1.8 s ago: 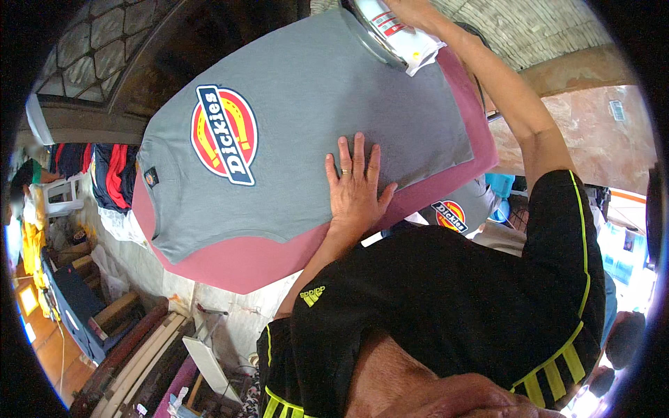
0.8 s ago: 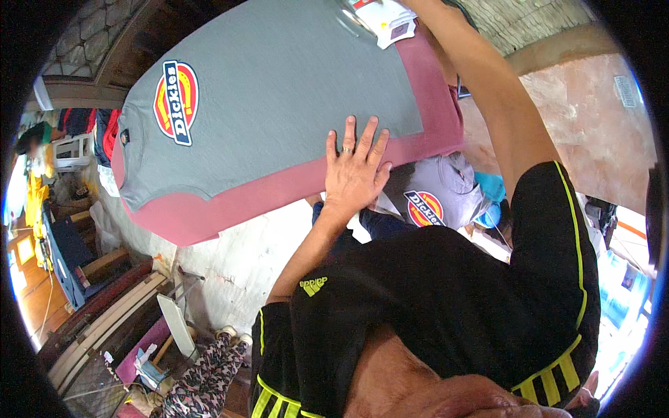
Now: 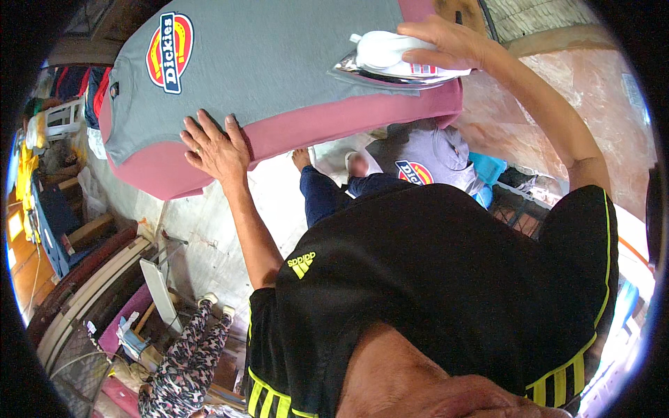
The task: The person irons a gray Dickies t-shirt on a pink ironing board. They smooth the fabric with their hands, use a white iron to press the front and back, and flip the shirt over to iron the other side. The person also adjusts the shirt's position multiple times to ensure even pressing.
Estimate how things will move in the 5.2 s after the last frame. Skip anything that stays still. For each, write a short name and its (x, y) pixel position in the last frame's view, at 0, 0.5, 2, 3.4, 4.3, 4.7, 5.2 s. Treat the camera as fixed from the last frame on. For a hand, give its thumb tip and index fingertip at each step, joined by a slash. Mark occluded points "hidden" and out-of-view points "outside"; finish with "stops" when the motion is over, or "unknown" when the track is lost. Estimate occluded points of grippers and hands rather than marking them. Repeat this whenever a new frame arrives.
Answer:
white clothes iron: (397, 63) (379, 67) (292, 75) (306, 2) outside outside (396, 53)
left hand: (233, 116)/(200, 112) (229, 119)/(197, 113) (217, 77)/(200, 57) (254, 78)/(235, 51) (246, 80)/(220, 59) stops
right hand: (404, 57)/(403, 43) (380, 66)/(382, 50) (264, 64)/(294, 56) outside outside outside (398, 39)/(409, 33)

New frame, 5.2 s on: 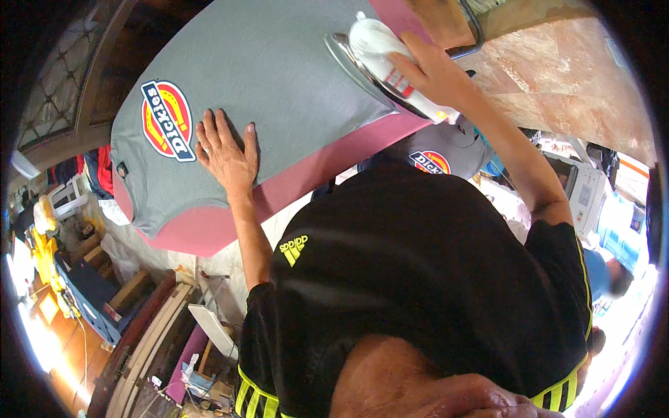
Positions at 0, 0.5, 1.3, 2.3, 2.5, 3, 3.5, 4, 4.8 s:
white clothes iron: (390, 73) (269, 53) (280, 141) (389, 97) (300, 142) (184, 216) (157, 228) (152, 200) (449, 21)
gray sleeveless Dickies t-shirt: (246, 94) (246, 94) (246, 94) (246, 94) (246, 94) (241, 79) (212, 96) (229, 88) (262, 91)
left hand: (253, 126)/(221, 111) (241, 161)/(207, 152) (212, 192)/(194, 186) (204, 195)/(188, 193) (206, 197)/(191, 193) (146, 204)/(147, 208) (138, 217)/(145, 217) (144, 201)/(146, 210) (137, 212)/(144, 222)
right hand: (389, 60)/(396, 48) (251, 38)/(259, 21) (273, 139)/(271, 120) (396, 91)/(390, 69) (301, 137)/(306, 116) (171, 217)/(180, 197) (150, 230)/(154, 212) (140, 201)/(148, 187) outside

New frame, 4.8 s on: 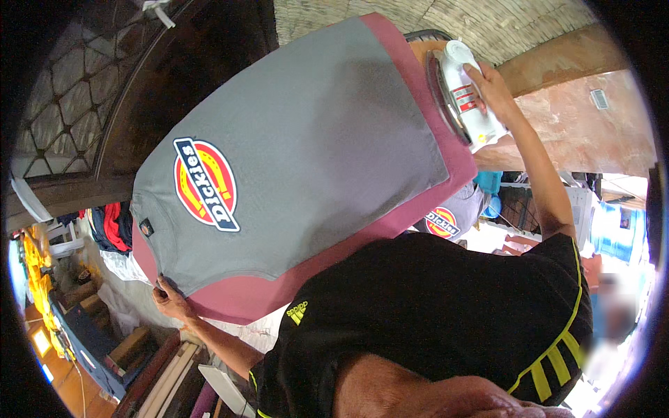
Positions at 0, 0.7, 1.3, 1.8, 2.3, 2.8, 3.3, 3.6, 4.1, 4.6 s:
white clothes iron: (463, 97) (457, 82) (465, 85) stops
gray sleeveless Dickies t-shirt: (287, 162) (271, 177) (272, 166) (279, 194) (316, 219) (303, 209) (313, 211) (311, 212) (312, 218) (320, 210)
left hand: (159, 280)/(166, 290) (160, 287)/(163, 296) (160, 276)/(163, 281) (166, 311)/(170, 311) (228, 338)/(230, 337) (162, 252)/(147, 259) (150, 245)/(147, 246) (160, 235)/(151, 234) (269, 180)/(243, 153) (387, 110)/(381, 79)
right hand: (462, 66)/(461, 73) (462, 66)/(474, 47) (419, 141)/(428, 123) (472, 154)/(463, 144) (469, 205)/(464, 197) (320, 138)/(313, 124) (218, 151)/(216, 138) (216, 158)/(215, 144) (371, 54)/(372, 41) (382, 47)/(385, 42)

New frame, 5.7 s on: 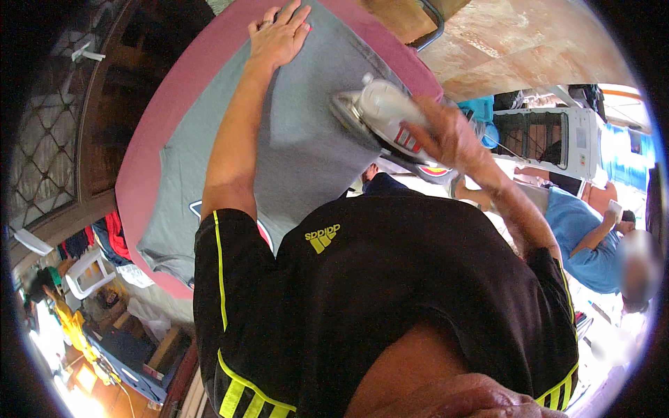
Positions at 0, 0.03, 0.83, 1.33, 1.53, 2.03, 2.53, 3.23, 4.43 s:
white clothes iron: (391, 125) (386, 134) (380, 64) (335, 27) (327, 25) (313, 26) (364, 79) (279, 25) (266, 36)
left hand: (305, 29)/(304, 9) (305, 29)/(303, 9) (292, 25)/(293, 8) (282, 42)/(271, 19) (261, 57)/(247, 39) (267, 55)/(253, 36) (259, 54)/(246, 35) (168, 150)/(163, 148) (158, 153)/(156, 152)
right hand: (406, 128)/(412, 106) (401, 134)/(407, 111) (388, 58)/(393, 37) outside outside outside (362, 66)/(369, 51) (275, 10)/(265, 3) (263, 27)/(258, 16)

